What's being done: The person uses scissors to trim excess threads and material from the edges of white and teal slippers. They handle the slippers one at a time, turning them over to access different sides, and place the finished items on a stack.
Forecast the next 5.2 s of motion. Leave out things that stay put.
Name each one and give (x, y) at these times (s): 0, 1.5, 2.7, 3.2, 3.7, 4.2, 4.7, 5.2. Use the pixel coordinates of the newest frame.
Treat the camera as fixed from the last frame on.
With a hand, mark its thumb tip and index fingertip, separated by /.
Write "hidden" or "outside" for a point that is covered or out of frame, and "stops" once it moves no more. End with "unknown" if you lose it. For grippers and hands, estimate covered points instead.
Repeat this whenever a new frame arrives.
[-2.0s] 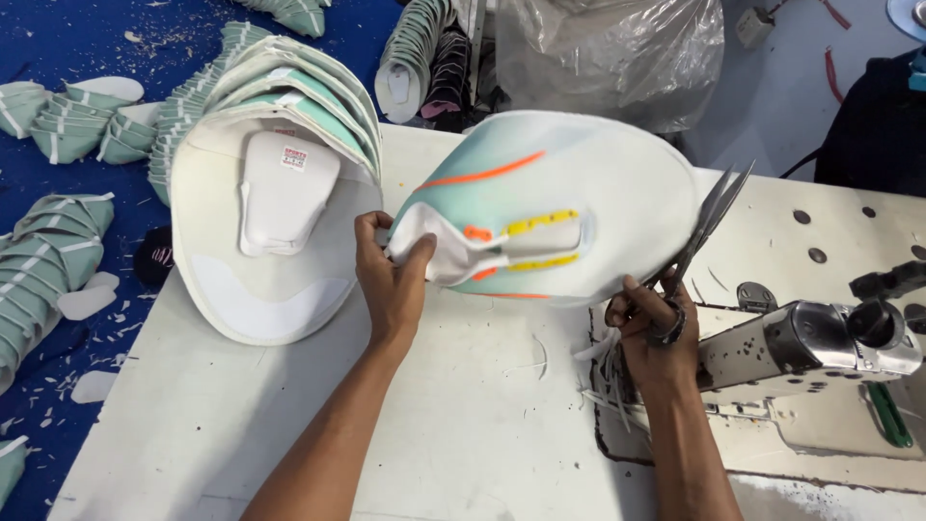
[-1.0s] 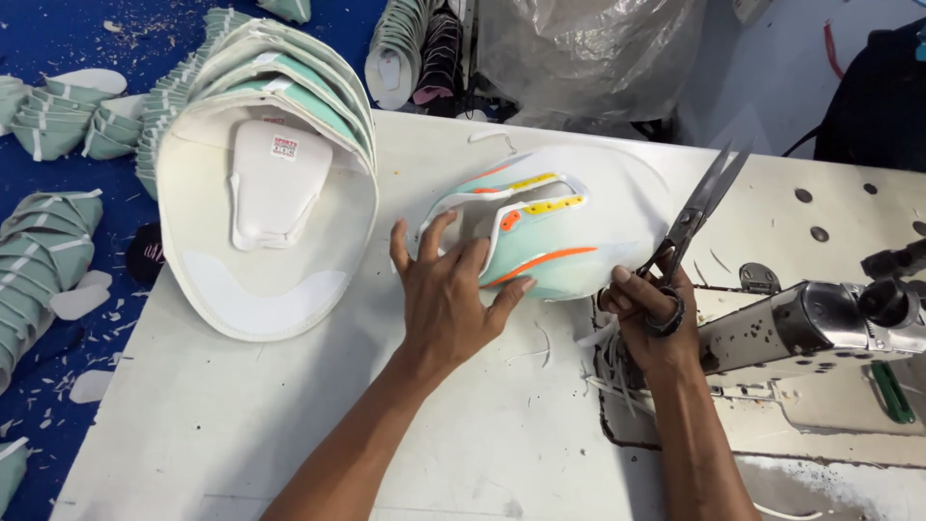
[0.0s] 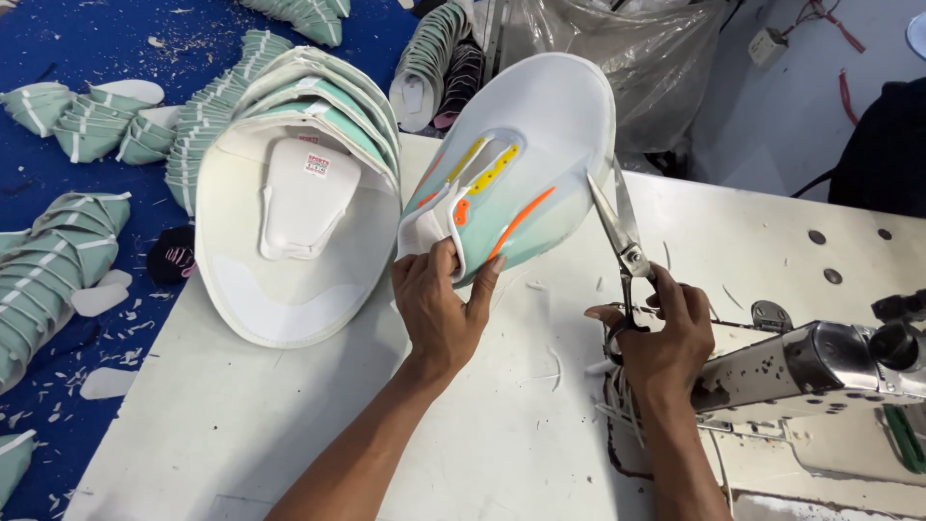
large metal scissors: (632, 260) (634, 271) (593, 275) (584, 274) (585, 266) (572, 264) (631, 261) (630, 294)
white and teal shoe upper: (514, 171) (501, 221) (524, 152) stops
white and teal shoe upper: (297, 232) (297, 232) (297, 232) (297, 232) (297, 232) (319, 295) (425, 240) (628, 311)
stack of white and teal shoe uppers: (314, 98) (314, 98) (356, 142) (356, 164) (307, 220) stops
left hand: (503, 260)/(468, 261) (515, 293)/(497, 266) (362, 93)/(329, 35) (412, 167)/(387, 121) (423, 112)/(377, 65) (419, 231)/(400, 247) (502, 320)/(501, 315) (642, 455)/(640, 451)
right hand: (590, 313)/(651, 267) (598, 304)/(596, 302) (559, 313)/(576, 305) (550, 317)/(571, 304) (554, 308)/(577, 294) (543, 311)/(571, 294) (590, 302)/(594, 289) (584, 308)/(589, 307)

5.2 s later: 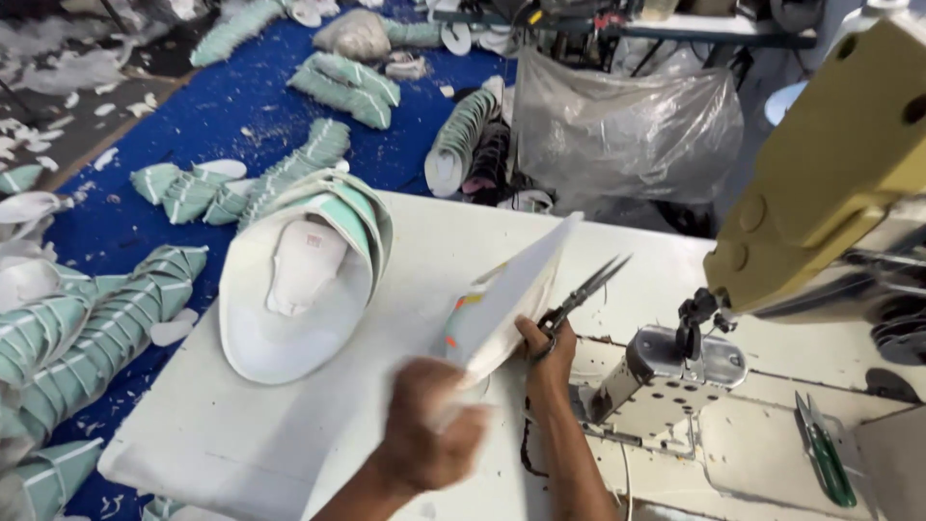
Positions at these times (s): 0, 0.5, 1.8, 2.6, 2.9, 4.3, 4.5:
large metal scissors: (567, 307) (583, 249) (528, 283) (514, 298) (511, 298) (502, 303) (503, 300)
white and teal shoe upper: (506, 304) (501, 323) (434, 339) (423, 337) (424, 338) (424, 338) (434, 337)
left hand: (481, 406)/(469, 398) (462, 317)/(470, 302) (389, 343)/(398, 327) (365, 345)/(376, 330) (369, 347)/(379, 332) (391, 331)/(403, 319) (392, 329)/(404, 318)
right hand: (522, 318)/(534, 320) (517, 315)/(532, 308) (500, 328)/(541, 294) (506, 337)/(532, 294) (504, 334)/(529, 294) (491, 345)/(518, 300) (495, 341)/(519, 299)

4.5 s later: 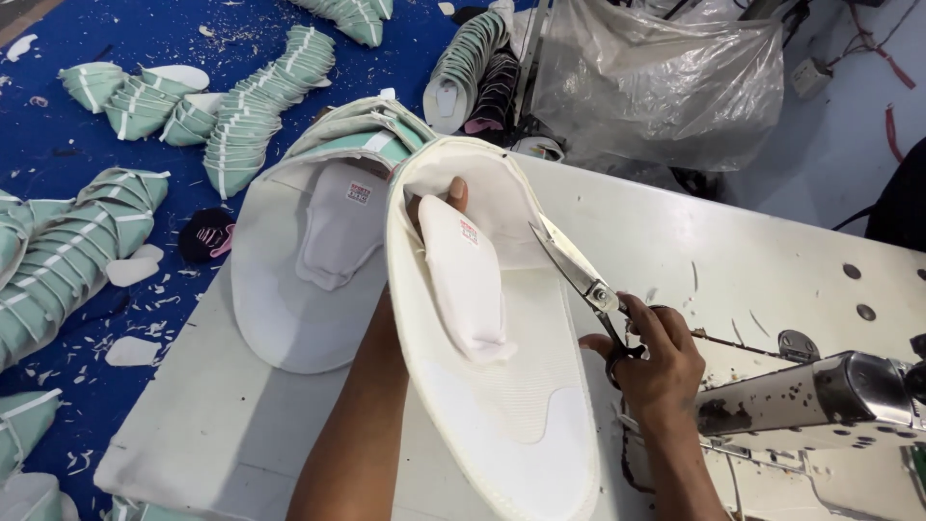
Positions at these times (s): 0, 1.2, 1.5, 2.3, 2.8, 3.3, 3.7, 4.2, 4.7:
large metal scissors: (599, 295) (605, 294) (607, 293) (610, 290) (605, 290) (638, 287) (623, 291) stops
white and teal shoe upper: (489, 321) (515, 320) (527, 321) (532, 268) (500, 286) (451, 249) (529, 269) (531, 272) (504, 260)
left hand: (430, 304)/(441, 291) (481, 244)/(494, 233) (490, 235)/(502, 224) (505, 246)/(505, 225) (508, 243)/(505, 222) (503, 241)/(508, 223) (509, 241)/(519, 227) (521, 252)/(534, 244) (525, 254)/(539, 249)
right hand: (583, 340)/(622, 297) (596, 335)/(631, 303) (590, 340)/(629, 297) (605, 331)/(633, 300) (588, 339)/(625, 303) (585, 347)/(644, 300) (586, 342)/(650, 297) (595, 335)/(645, 295) (590, 339)/(636, 302)

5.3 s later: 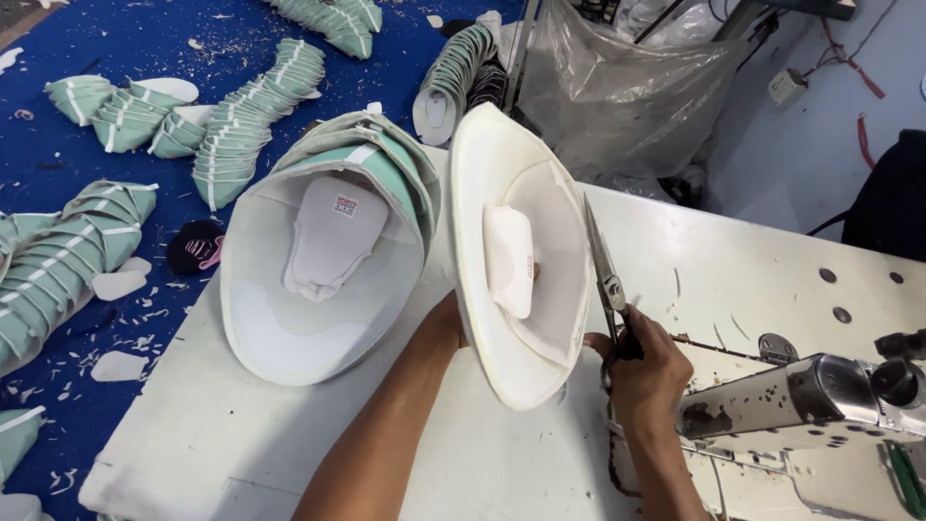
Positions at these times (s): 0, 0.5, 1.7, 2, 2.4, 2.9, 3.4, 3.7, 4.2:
large metal scissors: (611, 291) (619, 291) (640, 292) (644, 301) (644, 287) (635, 289) (630, 291) (640, 285) (632, 289)
white and teal shoe upper: (521, 256) (545, 244) (590, 237) (596, 238) (569, 232) (578, 244) (589, 240) (578, 246) (572, 232)
left hand: (516, 266)/(532, 262) (516, 257)/(535, 254) (536, 267)/(558, 268) (540, 267)/(559, 267) (529, 271)/(550, 274) (532, 274)/(554, 281) (532, 276)/(556, 283) (538, 282)/(558, 281) (527, 273)/(551, 281)
right hand: (588, 339)/(624, 307) (592, 333)/(643, 299) (618, 336)/(655, 299) (628, 333)/(654, 300) (598, 335)/(650, 305) (600, 335)/(650, 304) (603, 337)/(632, 306) (599, 332)/(622, 308) (593, 335)/(643, 304)

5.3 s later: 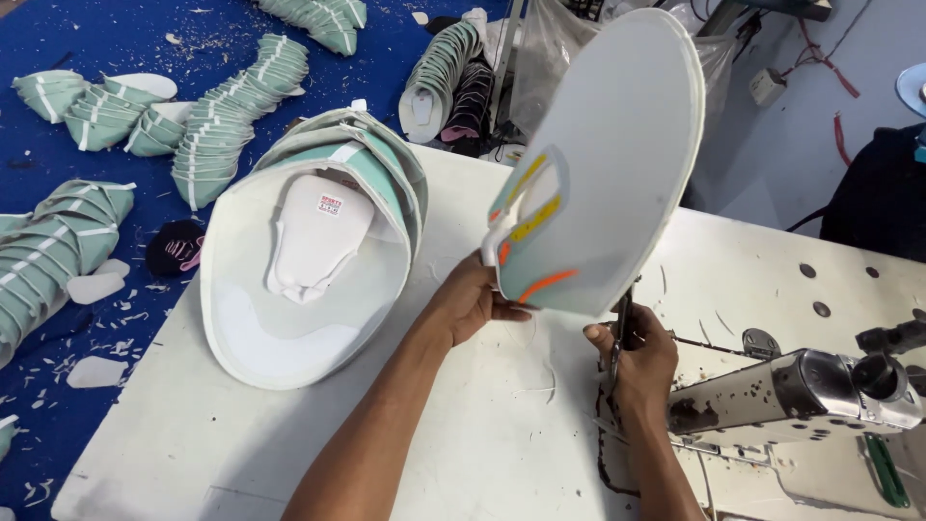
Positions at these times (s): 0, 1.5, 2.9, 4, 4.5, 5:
large metal scissors: (624, 316) (696, 293) (689, 295) (682, 307) (693, 301) (698, 289)
white and teal shoe upper: (600, 174) (617, 223) (595, 234) (601, 265) (613, 253) (598, 160)
left hand: (513, 269)/(523, 247) (507, 268)/(510, 211) (528, 255)/(526, 235) (551, 288)/(550, 234) (560, 308)/(551, 280) (503, 239)/(508, 206)
right hand: (582, 329)/(613, 314) (639, 317)/(651, 304) (641, 313)/(650, 307) (646, 313)/(637, 308) (640, 317)/(646, 298) (640, 316)/(650, 301)

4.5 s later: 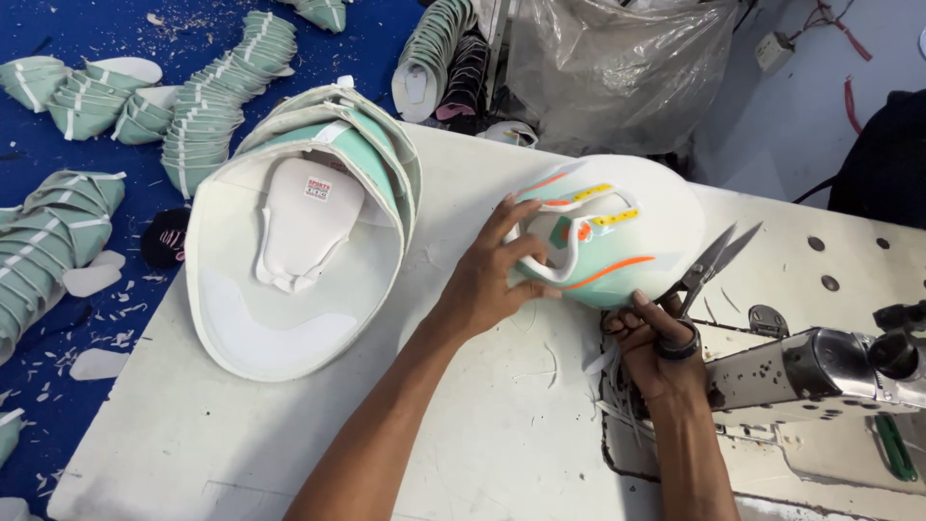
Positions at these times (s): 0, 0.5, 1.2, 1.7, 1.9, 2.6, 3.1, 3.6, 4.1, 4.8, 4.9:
large metal scissors: (693, 278) (698, 266) (702, 268) (699, 261) (697, 266) (723, 268) (692, 308) (691, 278) (648, 257) (588, 276) (583, 276)
white and teal shoe upper: (608, 232) (589, 132) (605, 204) (572, 200) (543, 164) (581, 262) (603, 229) (538, 157) (525, 172) (531, 195) (529, 189)
left hand: (553, 291)/(542, 263) (490, 221)/(495, 186) (481, 217)/(485, 207) (475, 219)/(481, 192) (453, 209)/(459, 183) (485, 230)/(497, 204) (595, 381)/(603, 304) (485, 244)/(485, 243) (515, 258)/(511, 220) (444, 210)/(471, 201) (440, 205)/(469, 197)
right hand: (638, 297)/(644, 277) (637, 296)/(648, 280) (631, 292)/(642, 285) (639, 293)/(643, 281) (637, 297)/(645, 280) (664, 286)/(650, 268) (667, 289)/(650, 274) (661, 285)/(644, 288) (585, 293)/(602, 286) (551, 341)/(610, 280) (551, 339)/(606, 281)

